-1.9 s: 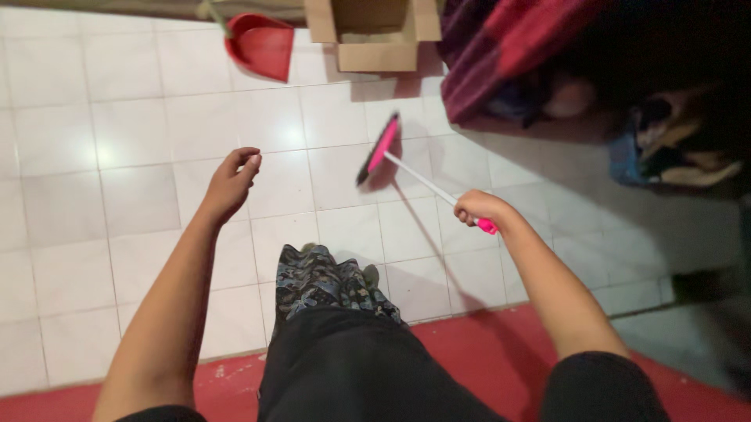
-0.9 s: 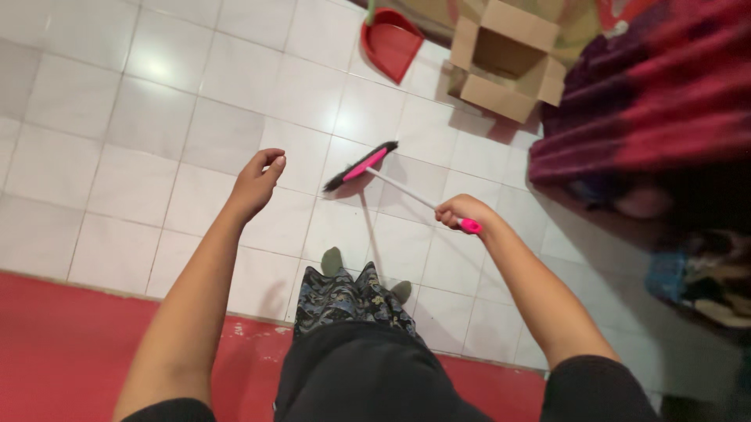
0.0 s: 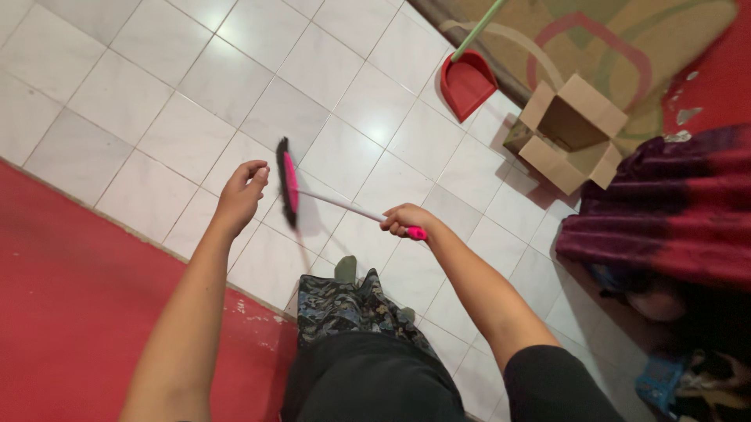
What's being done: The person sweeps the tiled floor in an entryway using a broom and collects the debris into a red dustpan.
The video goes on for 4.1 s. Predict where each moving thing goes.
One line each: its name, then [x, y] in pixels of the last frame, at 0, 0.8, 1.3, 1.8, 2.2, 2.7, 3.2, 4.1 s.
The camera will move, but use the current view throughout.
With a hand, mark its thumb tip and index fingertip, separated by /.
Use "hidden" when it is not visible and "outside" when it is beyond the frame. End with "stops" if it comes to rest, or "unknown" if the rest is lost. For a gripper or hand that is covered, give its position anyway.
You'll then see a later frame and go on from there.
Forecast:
pink broom with black bristles: [320, 197] [341, 159] [429, 157] [435, 199] [489, 188] [545, 281] [513, 187] [587, 233]
left hand: [264, 171]/[266, 165] [271, 164]/[270, 159] [324, 152]/[324, 145] [354, 153]/[353, 147] [374, 149]/[371, 143] [456, 140]/[451, 135] [461, 82]/[452, 80] [533, 74]/[524, 76]
right hand: [386, 224]/[381, 216] [417, 208]/[412, 195] [463, 221]/[457, 220] [485, 244]/[482, 233] [500, 252]/[499, 248] [554, 327]/[557, 329] [514, 225]/[522, 227] [580, 284]/[576, 281]

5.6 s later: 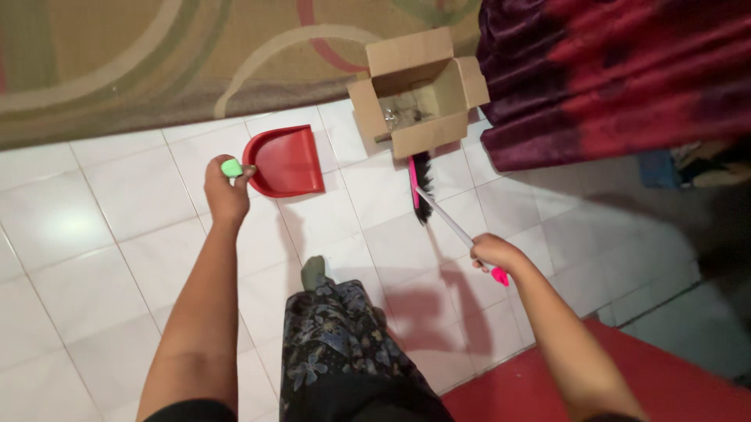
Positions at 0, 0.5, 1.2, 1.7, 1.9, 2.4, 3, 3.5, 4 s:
pink broom with black bristles: [437, 207] [414, 248] [363, 213] [298, 284] [271, 315] [304, 285] [274, 293] [248, 229] [175, 309]
red dustpan with green handle: [279, 162] [262, 252] [239, 283] [234, 270] [233, 273] [235, 272] [207, 295] [170, 334] [173, 332]
left hand: [249, 168]/[232, 162] [235, 311]/[223, 306] [194, 343]/[177, 346] [199, 324]/[181, 324] [196, 326]/[180, 327] [196, 334]/[182, 336] [141, 386]/[121, 396] outside [94, 409]/outside
right hand: [474, 255]/[471, 257] [445, 284]/[446, 284] [428, 265]/[424, 255] [370, 326]/[359, 305] [362, 344]/[350, 320] [379, 330]/[367, 307] [379, 336]/[367, 304] [323, 252]/[319, 245] [258, 316]/[253, 305]

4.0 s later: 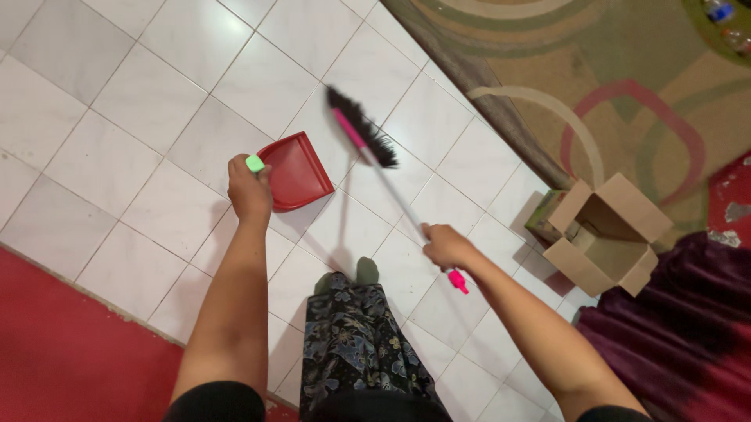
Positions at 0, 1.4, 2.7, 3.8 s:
pink broom with black bristles: [384, 176] [463, 138] [555, 246] [507, 230]
red dustpan with green handle: [291, 172] [339, 138] [461, 171] [463, 183]
left hand: [268, 166]/[250, 159] [318, 139]/[301, 126] [437, 162]/[431, 144] [443, 178]/[435, 166]
right hand: [430, 248]/[423, 234] [520, 231]/[514, 205] [567, 345]/[567, 320] [516, 331]/[519, 302]

